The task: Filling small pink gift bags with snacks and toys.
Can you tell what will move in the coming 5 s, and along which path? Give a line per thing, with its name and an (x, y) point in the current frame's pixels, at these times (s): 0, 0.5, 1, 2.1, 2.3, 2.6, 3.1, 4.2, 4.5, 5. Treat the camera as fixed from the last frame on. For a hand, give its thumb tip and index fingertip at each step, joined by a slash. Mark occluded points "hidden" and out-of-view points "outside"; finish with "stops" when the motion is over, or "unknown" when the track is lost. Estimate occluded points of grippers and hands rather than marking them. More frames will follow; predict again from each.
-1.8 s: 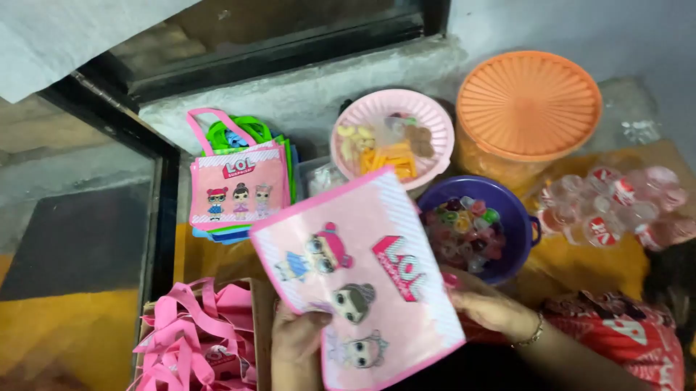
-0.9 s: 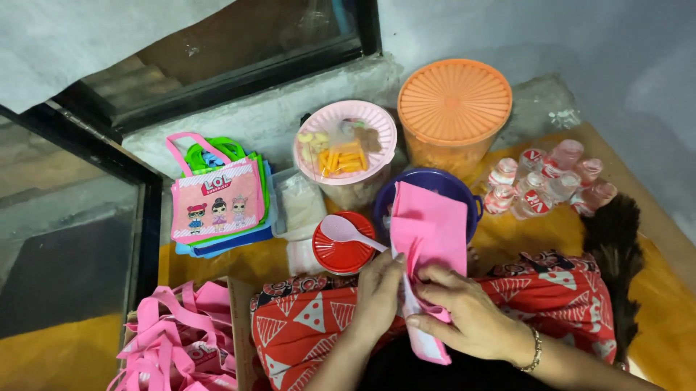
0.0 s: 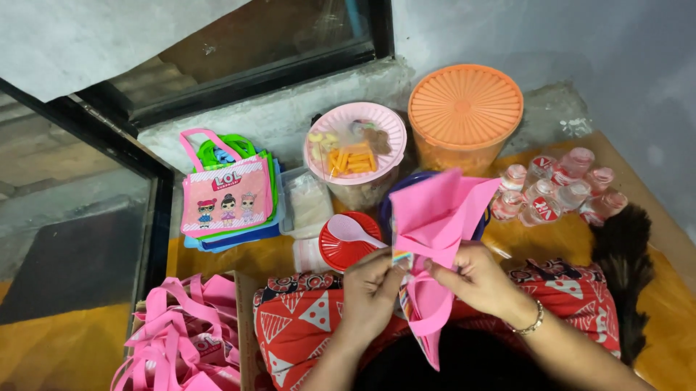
pink LOL gift bag: (433, 250) (392, 244) (399, 226) (422, 247) (411, 263) (412, 269) (416, 256) (515, 280) (553, 257) (546, 285)
left hand: (408, 259)/(414, 271) (373, 242)/(378, 256) (339, 255)/(340, 260) (383, 246)/(388, 223) (357, 255)/(364, 240) (359, 264)/(375, 250) (277, 249)/(327, 262) (427, 275)/(428, 241) (484, 294)/(488, 275) (503, 298)/(500, 293)
right hand: (425, 267)/(438, 285) (484, 260)/(494, 231) (467, 231)/(467, 211) (388, 302)/(390, 291) (415, 261)/(423, 238) (429, 281)/(434, 255) (503, 226)/(494, 248) (534, 232)/(528, 225) (665, 148)/outside (631, 302)/(625, 321)

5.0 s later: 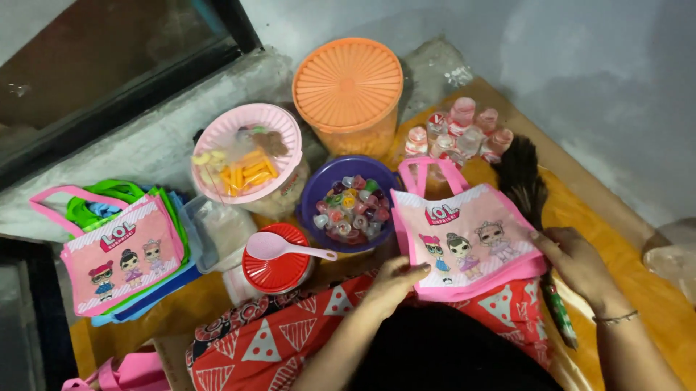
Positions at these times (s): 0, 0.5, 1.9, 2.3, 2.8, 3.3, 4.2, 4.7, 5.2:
pink LOL gift bag: (465, 241) (475, 244) (487, 244) (503, 248) (470, 252) (444, 229) (453, 247) (456, 241) (417, 186)
dark feather duster: (533, 217) (533, 217) (531, 199) (618, 164) (581, 266) (537, 263) (475, 258) (456, 282) (630, 152)
left hand: (431, 268)/(430, 262) (440, 274)/(431, 267) (453, 270)/(438, 250) (462, 284)/(444, 246) (437, 285)/(419, 245) (418, 278)/(394, 236) (420, 282)/(405, 250) (418, 279)/(400, 254) (414, 267)/(443, 227)
right hand: (534, 234)/(535, 250) (550, 266)/(544, 265) (561, 260)/(563, 262) (619, 270)/(614, 257) (631, 315)/(622, 285) unknown

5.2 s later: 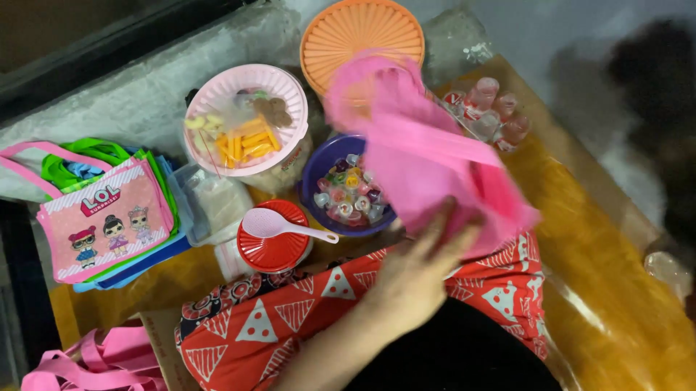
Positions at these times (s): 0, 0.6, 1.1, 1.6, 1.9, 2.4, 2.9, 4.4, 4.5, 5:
pink LOL gift bag: (444, 174) (476, 257) (473, 251) (472, 250) (475, 255) (472, 263) (358, 247) (380, 286) (384, 286) (384, 268)
dark feather duster: (663, 152) (525, 233) (490, 255) (482, 275) (569, 211) (557, 201) (530, 218) (495, 278) stops
left hand: (430, 260)/(472, 221) (491, 337)/(501, 310) (475, 322)/(493, 308) (466, 307)/(468, 309) (462, 304)/(466, 297) (447, 288)/(442, 279) (344, 259)/(343, 255) (360, 281)/(367, 253) (368, 291)/(371, 256) (352, 280)/(361, 251)
right hand: (665, 271)/(675, 246) (593, 294)/(578, 268) (572, 311)/(557, 277) (571, 316)/(550, 291) (634, 283)/(626, 257) (603, 266)/(600, 258) (542, 243)/(540, 242) (432, 364)/(403, 323) (433, 364)/(405, 321) (450, 354)/(428, 294)

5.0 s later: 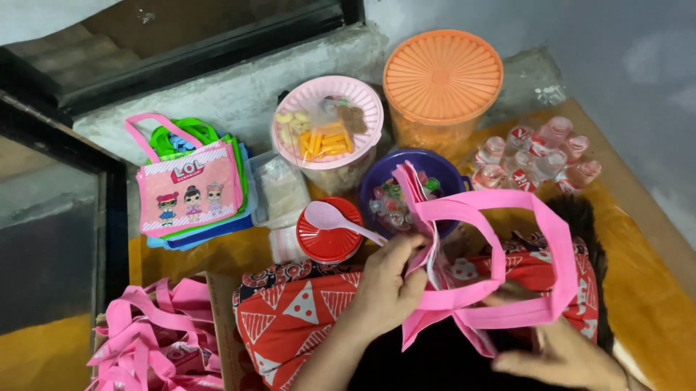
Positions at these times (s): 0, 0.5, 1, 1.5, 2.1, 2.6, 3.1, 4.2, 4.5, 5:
pink LOL gift bag: (446, 266) (430, 242) (440, 248) (444, 205) (438, 250) (430, 254) (465, 186) (377, 169) (380, 175) (379, 134)
dark feather duster: (587, 250) (587, 250) (587, 250) (587, 250) (587, 250) (587, 250) (605, 260) (493, 303) (507, 303) (489, 256)
left hand: (417, 268)/(430, 244) (415, 263)/(419, 253) (382, 256)/(376, 243) (343, 266)/(358, 222) (420, 253)/(388, 190) (387, 202)/(373, 199) (390, 177)/(381, 185) (363, 154)/(375, 160) (356, 126)/(360, 128) (364, 97)/(368, 96)
right hand: (498, 360)/(481, 301) (452, 268)/(444, 264) (469, 289)/(485, 248) (528, 199)/(533, 175) (472, 213)/(466, 215) (610, 270)/(632, 268) (596, 343)/(603, 346) (563, 306)/(569, 319) (610, 332)/(609, 353) (594, 318)/(590, 318)

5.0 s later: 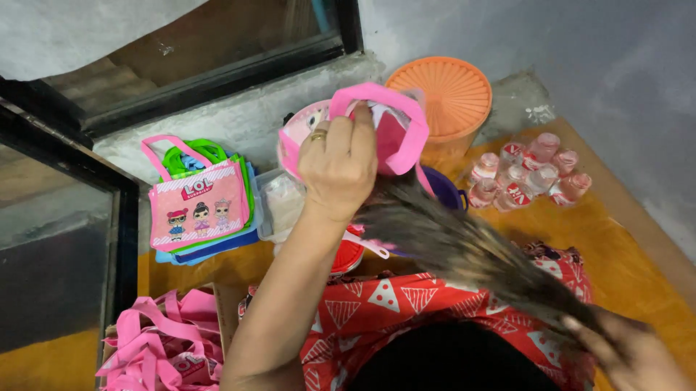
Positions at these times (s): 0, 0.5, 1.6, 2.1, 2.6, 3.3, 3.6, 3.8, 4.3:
pink LOL gift bag: (372, 141) (428, 120) (507, 120) (503, 107) (378, 81) (297, 193) (299, 203) (300, 204) (301, 209)
dark feather duster: (478, 255) (510, 314) hidden hidden (436, 199) (620, 245) (573, 267) (541, 264) (541, 264)
left hand: (358, 109)/(362, 109) (478, 248)/(480, 241) (465, 182)/(471, 184) (454, 199)/(465, 174) (337, 176)/(302, 115) (228, 178)/(224, 181) (237, 203)/(233, 198) (265, 204)/(243, 176) (304, 221)/(281, 205)
right hand: (589, 322)/(586, 323) (475, 265)/(479, 276) (487, 239)/(493, 215) (506, 227)/(507, 210) (485, 268)/(493, 269) (631, 317)/(632, 321) (600, 350)/(612, 354) (596, 291)/(614, 290) (331, 248)/(329, 242)

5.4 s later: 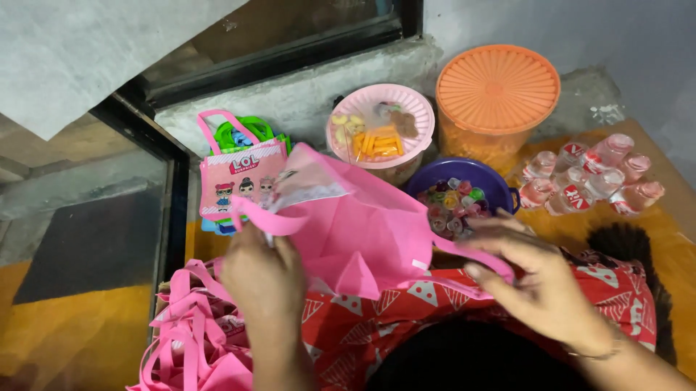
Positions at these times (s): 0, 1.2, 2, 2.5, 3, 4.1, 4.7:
pink LOL gift bag: (348, 223) (384, 287) (359, 267) (343, 273) (357, 253) (385, 273) (416, 279)
left hand: (272, 229)/(272, 241) (350, 258)/(331, 215) (319, 226)/(318, 222) (312, 208)/(287, 216) (296, 201)/(289, 219) (348, 196)/(328, 201) (357, 219)/(345, 238)
right hand: (464, 275)/(460, 245) (377, 231)/(378, 231) (389, 263)/(394, 255) (380, 289)/(373, 285) (483, 300)/(469, 255) (398, 370)/(384, 305) (478, 331)/(478, 314)

